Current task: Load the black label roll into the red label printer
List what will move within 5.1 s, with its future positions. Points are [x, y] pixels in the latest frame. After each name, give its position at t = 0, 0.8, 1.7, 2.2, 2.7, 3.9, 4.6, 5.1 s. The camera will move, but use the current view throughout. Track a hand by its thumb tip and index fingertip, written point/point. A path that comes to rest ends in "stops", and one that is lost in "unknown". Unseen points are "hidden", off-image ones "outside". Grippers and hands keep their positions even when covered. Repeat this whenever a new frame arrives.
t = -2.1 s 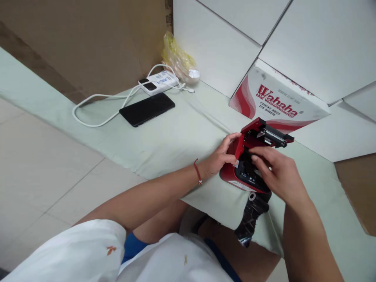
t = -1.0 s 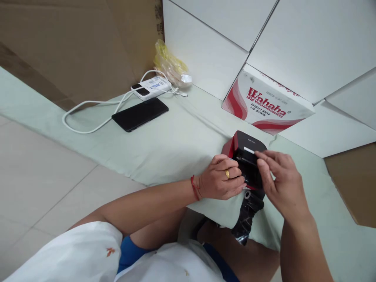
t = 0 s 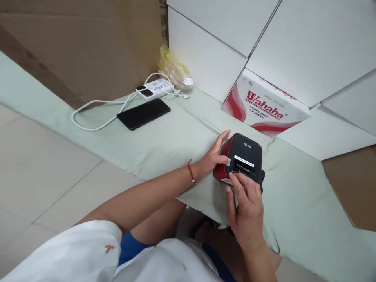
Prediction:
red label printer with black lid: [241, 161] [237, 158] [241, 159] [239, 160] [235, 150] [241, 160] stops
black label roll: hidden [238, 154] [259, 198] stops
black label roll: [244, 194] [244, 194] [244, 194] [268, 187] [241, 153] hidden [239, 158] [247, 154]
left hand: [229, 161]/[231, 131] [228, 162]/[234, 138] [228, 161]/[234, 138] [229, 160]/[234, 138] [241, 184]/[244, 176] [227, 158]/[229, 133] [230, 162]/[233, 132] [229, 160]/[233, 136]
right hand: [230, 189]/[227, 171] [247, 155]/[241, 149] [270, 192]/[268, 187] [263, 191]/[258, 179] [242, 153]/[239, 146] [244, 174]/[239, 162] [245, 185]/[237, 173] [248, 159]/[245, 152]

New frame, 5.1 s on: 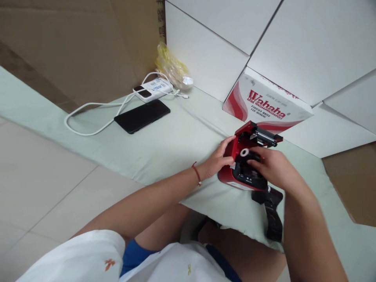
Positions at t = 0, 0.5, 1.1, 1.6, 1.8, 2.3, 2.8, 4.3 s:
black label roll: [274, 199] [274, 199] [312, 222] [248, 152] [244, 153] [245, 156] stops
black label roll: [251, 156] [254, 198] stops
left hand: [233, 162]/[235, 138] [233, 162]/[236, 138] [233, 162]/[237, 138] [233, 163]/[236, 138] [233, 163]/[237, 138] [241, 185]/[249, 178] [242, 190]/[253, 188] [234, 164]/[237, 137]
right hand: [252, 160]/[248, 153] [269, 195]/[265, 188] [303, 227]/[289, 207] [251, 157]/[247, 150] [247, 156]/[242, 149] [250, 153]/[244, 148] [266, 147]/[256, 139] [252, 159]/[246, 152]

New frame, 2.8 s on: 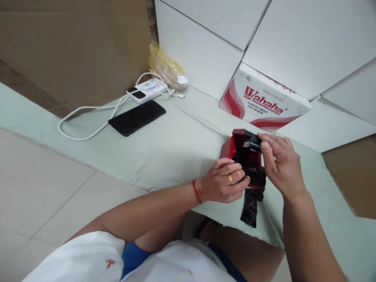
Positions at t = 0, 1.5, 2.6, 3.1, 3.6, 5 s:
black label roll: [241, 158] [242, 155] [279, 214] stops
black label roll: [253, 195] [253, 195] [253, 195] [254, 195] [250, 154] hidden
left hand: [240, 189]/[251, 187] [231, 163]/[234, 135] [230, 163]/[235, 138] [231, 163]/[235, 138] [232, 169]/[237, 150] [236, 176]/[244, 159]
right hand: [262, 145]/[252, 136] [250, 157]/[244, 150] [272, 188]/[269, 183] [263, 193]/[255, 187] [253, 158]/[247, 149] [251, 167]/[242, 158]

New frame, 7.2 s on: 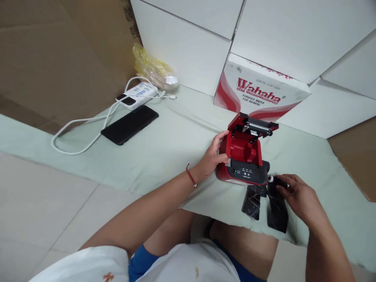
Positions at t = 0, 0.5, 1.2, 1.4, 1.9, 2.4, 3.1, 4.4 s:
red label printer with black lid: [242, 156] [241, 156] [243, 150] [242, 148] [244, 152] [243, 152] [242, 154] [241, 155]
black label roll: [277, 183] [291, 180] [238, 145] [238, 146] [238, 152] hidden hidden [291, 189]
left hand: [229, 160]/[230, 132] [228, 160]/[229, 132] [237, 183]/[248, 170] [241, 185]/[247, 175] [238, 188]/[249, 182] [238, 187]/[249, 180] [227, 161]/[225, 124] [229, 158]/[231, 131]
right hand: [277, 183]/[272, 176] [288, 184]/[276, 176] [239, 147]/[237, 147] [238, 148]/[233, 146] [257, 138]/[249, 125] [254, 162]/[239, 159] [256, 179]/[236, 186] [288, 194]/[288, 189]

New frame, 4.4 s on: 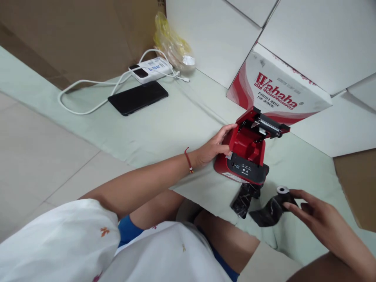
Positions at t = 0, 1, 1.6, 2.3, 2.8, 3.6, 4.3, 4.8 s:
black label roll: [286, 197] [266, 201] stops
black label roll: [250, 190] [255, 147] [246, 145] [242, 150] [242, 150] [242, 150] [242, 150] [261, 151]
left hand: [231, 153]/[239, 127] [231, 153]/[238, 126] [236, 174]/[247, 162] [244, 182]/[256, 176] [242, 183]/[253, 181] [237, 157]/[238, 112] [235, 157]/[240, 117] [234, 156]/[240, 117]
right hand: [281, 202]/[281, 198] [257, 152]/[255, 143] [243, 146]/[240, 138] [263, 139]/[263, 125] [254, 162]/[244, 153] [247, 189]/[243, 176] [260, 163]/[254, 155] [262, 158]/[259, 148]

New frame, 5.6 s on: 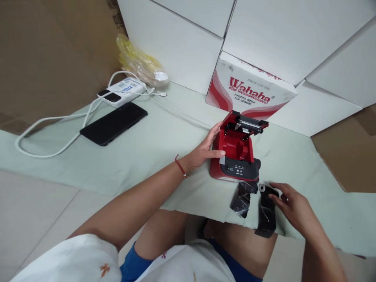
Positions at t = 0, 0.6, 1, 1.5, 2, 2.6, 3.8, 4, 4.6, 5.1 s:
red label printer with black lid: [235, 154] [234, 152] [230, 144] [229, 146] [235, 154] [236, 154] [229, 153] [230, 153] [235, 153] [235, 153]
black label roll: [269, 193] [258, 155] [236, 142] [231, 145] [234, 155] hidden [232, 149] [233, 148] [271, 186] [269, 211]
black label roll: [247, 188] [247, 188] [247, 188] [247, 188] [247, 188] [247, 188] [247, 188] [247, 188] [247, 188] [264, 184]
left hand: [225, 154]/[222, 121] [216, 136]/[211, 124] [239, 183]/[244, 172] [239, 182]/[244, 175] [238, 182]/[244, 176] [227, 164]/[233, 142] [222, 159]/[222, 124] [222, 158]/[223, 125] [221, 157]/[225, 128] [221, 158]/[226, 128]
right hand: [270, 192]/[268, 186] [256, 157]/[251, 148] [239, 146]/[234, 137] [231, 146]/[225, 140] [251, 138]/[245, 129] [257, 164]/[236, 155] [237, 149]/[233, 144] [234, 150]/[233, 147] [273, 185]/[270, 182] [265, 188]/[258, 182]

